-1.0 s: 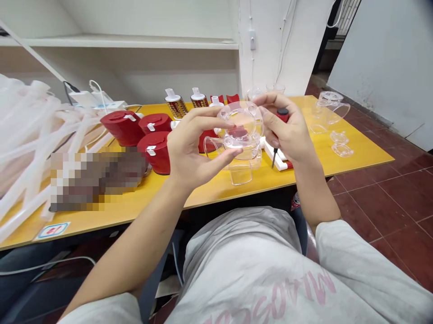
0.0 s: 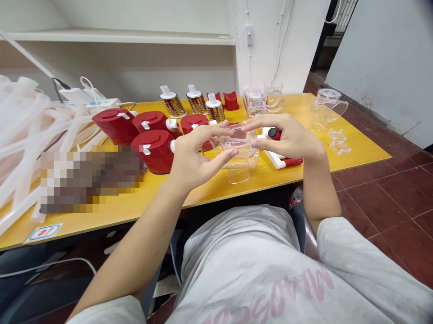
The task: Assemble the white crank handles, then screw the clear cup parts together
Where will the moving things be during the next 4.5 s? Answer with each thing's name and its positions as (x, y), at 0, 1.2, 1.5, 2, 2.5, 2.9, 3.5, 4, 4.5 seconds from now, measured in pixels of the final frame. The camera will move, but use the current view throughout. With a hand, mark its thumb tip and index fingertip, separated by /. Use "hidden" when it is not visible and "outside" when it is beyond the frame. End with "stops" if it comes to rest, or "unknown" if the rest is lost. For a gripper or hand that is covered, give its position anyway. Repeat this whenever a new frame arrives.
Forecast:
red and black screwdriver: (274, 134) (272, 136) (278, 128) (301, 101) (297, 100) (299, 105) (290, 108) (290, 114) (303, 116)
left hand: (240, 153)/(234, 136) (245, 152)/(237, 137) (243, 151)/(236, 138) (245, 152)/(238, 138) (245, 152)/(239, 136) (247, 152)/(241, 137) (246, 152)/(243, 138) (249, 153)/(245, 137) (250, 155)/(247, 138)
right hand: (249, 149)/(240, 135) (249, 147)/(238, 134) (253, 139)/(250, 120) (317, 81)/(295, 62) (311, 80)/(306, 52) (312, 87)/(291, 56) (291, 97)/(291, 93) (278, 108)/(284, 106) (324, 103)/(331, 95)

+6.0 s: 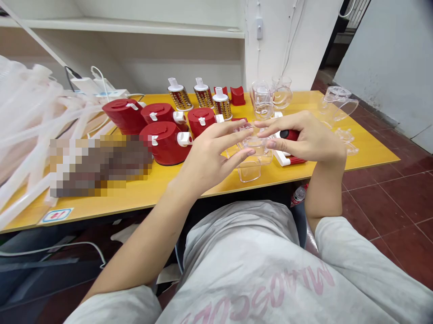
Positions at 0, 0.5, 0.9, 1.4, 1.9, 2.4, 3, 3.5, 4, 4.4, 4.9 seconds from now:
red and black screwdriver: (287, 135) (283, 135) (275, 136) (272, 109) (255, 120) (252, 126) (252, 127) (251, 127) (256, 123) (256, 120) (257, 117)
round clear plastic cup part: (254, 140) (251, 139) (245, 139) (205, 138) stops
clear plastic cup body with chute: (248, 160) (247, 160) (241, 159) (205, 161) stops
left hand: (255, 153)/(257, 131) (256, 155)/(253, 134) (251, 153)/(248, 133) (207, 150)/(200, 137) (201, 151)/(200, 135) (204, 150)/(199, 135) (206, 149)/(202, 135) stops
right hand: (264, 150)/(256, 142) (260, 152)/(255, 142) (256, 152)/(246, 139) (264, 108)/(256, 100) (247, 127)/(239, 122) (246, 131)/(237, 129) (248, 132)/(237, 130) (249, 132)/(237, 131) (250, 129)/(241, 125) (250, 127)/(242, 123) (254, 123)/(247, 116)

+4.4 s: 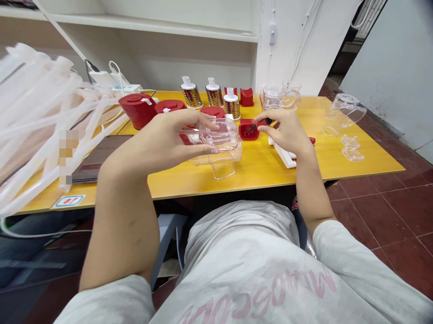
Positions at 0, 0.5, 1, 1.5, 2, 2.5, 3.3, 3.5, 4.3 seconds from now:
red and black screwdriver: (266, 121) (268, 119) (292, 117) (284, 128) (281, 130) (280, 131) (291, 114) (294, 113) (302, 108)
round clear plastic cup part: (221, 134) (220, 134) (220, 134) (219, 134) (220, 136) (221, 138) (230, 137) (233, 137) (239, 141)
clear plastic cup body with chute: (219, 157) (218, 158) (219, 157) (220, 158) (220, 158) (220, 158) (226, 158) (229, 159) (222, 154)
left hand: (220, 146)/(215, 132) (219, 147)/(215, 133) (221, 147)/(215, 131) (223, 148)/(219, 127) (228, 147)/(233, 128) (229, 144)/(235, 137) (239, 148)/(245, 139) (241, 147)/(240, 117) (235, 154)/(234, 132)
right hand: (260, 128)/(252, 124) (264, 124)/(258, 117) (298, 129)/(303, 107) (290, 142)/(295, 123) (290, 142)/(291, 122) (288, 144)/(293, 121) (300, 121)/(313, 76) (310, 129)/(346, 55) (328, 111)/(325, 64)

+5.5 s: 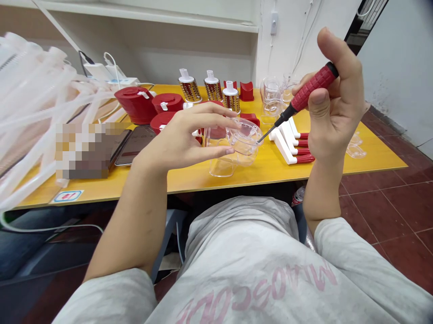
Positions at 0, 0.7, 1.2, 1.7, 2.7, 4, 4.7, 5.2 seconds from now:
red and black screwdriver: (300, 101) (293, 93) stops
right hand: (326, 104)/(329, 37) (306, 100)/(322, 28) (309, 92)/(318, 30) unknown

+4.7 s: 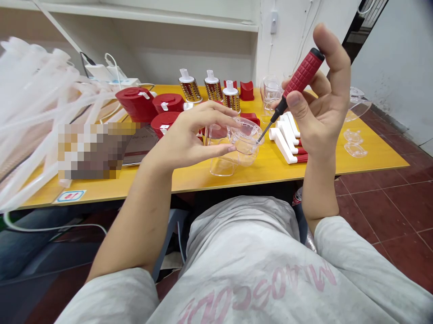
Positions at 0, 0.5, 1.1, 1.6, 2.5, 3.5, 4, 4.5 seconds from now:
right hand: (303, 108)/(318, 32) (292, 98)/(311, 31) (297, 104)/(310, 40) (293, 109)/(310, 41) (296, 111)/(312, 38) (300, 108)/(311, 41) (301, 104)/(311, 36) (305, 101)/(309, 40)

